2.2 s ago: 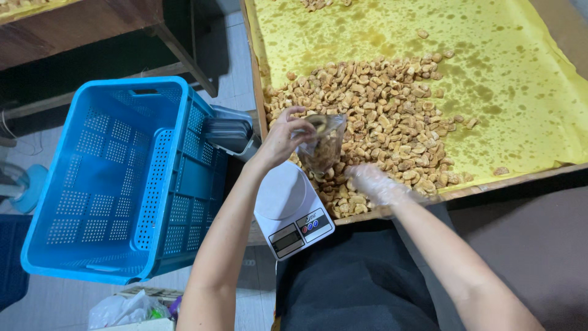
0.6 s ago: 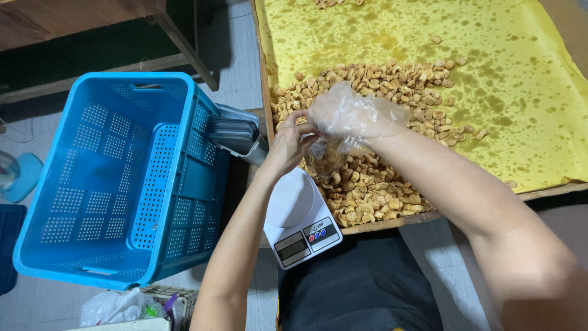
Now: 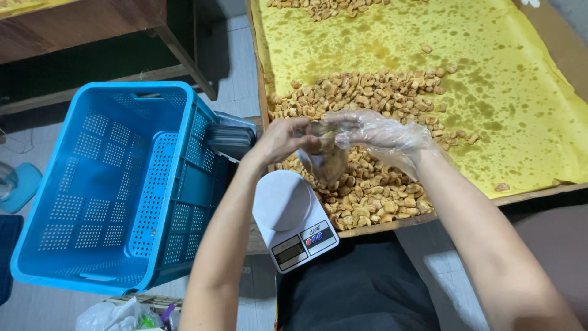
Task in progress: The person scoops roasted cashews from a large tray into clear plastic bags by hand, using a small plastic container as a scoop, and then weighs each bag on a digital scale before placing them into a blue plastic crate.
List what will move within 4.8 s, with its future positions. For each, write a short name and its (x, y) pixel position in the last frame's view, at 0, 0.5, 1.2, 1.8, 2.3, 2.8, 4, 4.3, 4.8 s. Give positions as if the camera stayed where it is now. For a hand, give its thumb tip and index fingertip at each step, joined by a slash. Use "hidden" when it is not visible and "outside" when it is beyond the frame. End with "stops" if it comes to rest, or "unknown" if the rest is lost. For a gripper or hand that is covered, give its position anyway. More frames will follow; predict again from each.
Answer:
clear and silver stand-up pouch: (323, 156) (350, 258) (354, 266) (350, 265) (333, 271) (327, 270) (164, 176) (201, 147) (204, 166)
left hand: (317, 139)/(310, 138) (340, 214)/(344, 207) (338, 216)/(341, 196) (347, 206)/(344, 202) (313, 216)/(312, 209) (252, 237)/(250, 224) (154, 152)/(150, 148) (193, 131)/(194, 128) (209, 136)/(193, 129)
right hand: (334, 143)/(325, 117) (363, 211)/(352, 196) (371, 219)/(352, 205) (362, 206)/(360, 212) (332, 213)/(321, 208) (326, 207)/(320, 210) (148, 142)/(131, 142) (182, 125)/(183, 122) (184, 115)/(178, 114)

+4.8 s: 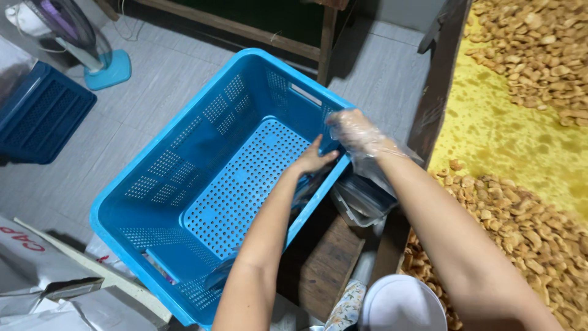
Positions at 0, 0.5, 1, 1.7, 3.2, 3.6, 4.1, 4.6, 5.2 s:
clear and silver stand-up pouch: hidden hidden (355, 188) (512, 303) (512, 275) outside outside outside outside
left hand: (337, 157)/(321, 135) (373, 198)/(364, 213) (355, 193)/(352, 199) outside/(491, 326) (505, 326)/(537, 300) outside/(535, 286) (464, 257)/(455, 240) (468, 259)/(468, 250) (471, 264)/(464, 263)
right hand: (340, 132)/(332, 125) (440, 222)/(430, 210) (490, 291)/(478, 272) outside (560, 328)/(532, 327) outside outside outside outside

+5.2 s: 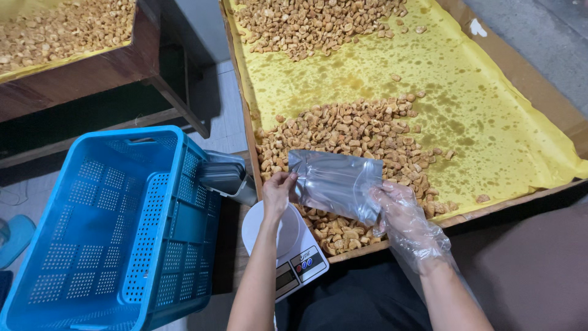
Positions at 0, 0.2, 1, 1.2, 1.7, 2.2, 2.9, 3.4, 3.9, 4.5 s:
clear and silver stand-up pouch: (335, 186) (336, 185) (342, 182) (334, 181) (296, 170) (292, 173) (306, 174) (354, 175) (355, 173) (329, 179)
left hand: (294, 177)/(294, 180) (295, 175)/(295, 176) (298, 178)/(294, 173) (316, 188)/(317, 177) (286, 179)/(290, 156) (276, 184)/(281, 159) (292, 184)/(295, 161) (348, 180)/(345, 157) (349, 172)/(343, 149) (317, 184)/(320, 157)
right hand: (369, 192)/(363, 192) (368, 192)/(361, 190) (365, 185)/(365, 186) (338, 185)/(338, 177) (330, 237)/(323, 199) (346, 209)/(334, 186) (349, 208)/(342, 189) (382, 119)/(368, 118) (358, 121)/(364, 121) (403, 161)/(412, 153)

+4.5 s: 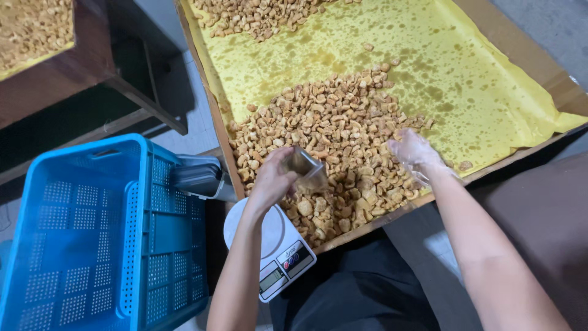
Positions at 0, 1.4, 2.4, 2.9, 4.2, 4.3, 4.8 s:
clear and silver stand-up pouch: (306, 171) (323, 149) (322, 156) (311, 164) (307, 161) (308, 161) (317, 159)
left hand: (293, 179)/(294, 148) (312, 144)/(315, 125) (308, 144)/(310, 126) (292, 162)/(300, 135) (293, 160)/(297, 135) (296, 157)/(300, 132) (300, 150)/(303, 125)
right hand: (383, 141)/(393, 130) (297, 125)/(300, 104) (295, 89)/(287, 98) (392, 95)/(391, 100) (340, 136)/(339, 125) (324, 127)/(319, 108) (297, 95)/(291, 86)

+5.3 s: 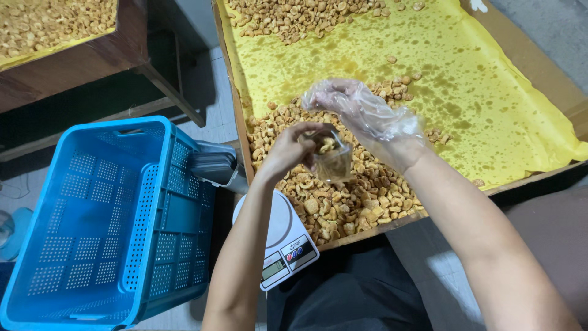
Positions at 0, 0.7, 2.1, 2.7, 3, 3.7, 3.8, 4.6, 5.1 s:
clear and silver stand-up pouch: (330, 155) (311, 160) (328, 157) (321, 163) (325, 164) (320, 160) (314, 158) (240, 220) (230, 219)
left hand: (314, 148)/(322, 127) (290, 163)/(305, 141) (306, 154)/(316, 131) (300, 154)/(309, 132) (303, 151)/(310, 134) (299, 154)/(310, 132) (292, 156)/(305, 132) (210, 221)/(214, 189) (144, 225)/(165, 236)
right hand: (318, 101)/(312, 100) (403, 118)/(391, 122) (319, 98)/(310, 97) (299, 109)/(292, 95) (295, 133)/(282, 113) (311, 109)/(302, 98) (327, 99)/(321, 94) (346, 196)/(343, 187) (343, 198)/(344, 189)

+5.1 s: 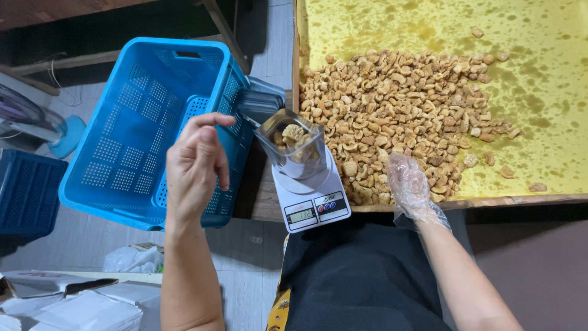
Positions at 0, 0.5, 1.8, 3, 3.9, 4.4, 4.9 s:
clear and silver stand-up pouch: (294, 149) (294, 149) (422, 69) (386, 122) (359, 224) (355, 224) (300, 222)
left hand: (218, 132)/(231, 149) (276, 167)/(259, 108) (399, 57)/(396, 28) (363, 84)/(348, 82) (348, 166)/(349, 152) (321, 183)/(316, 177) (289, 177)/(298, 173)
right hand: (390, 168)/(393, 158) (387, 168)/(391, 156) (429, 121)/(408, 108) (406, 176)/(379, 178) (368, 166)/(359, 168) (360, 170)/(351, 172) (313, 163)/(307, 171)

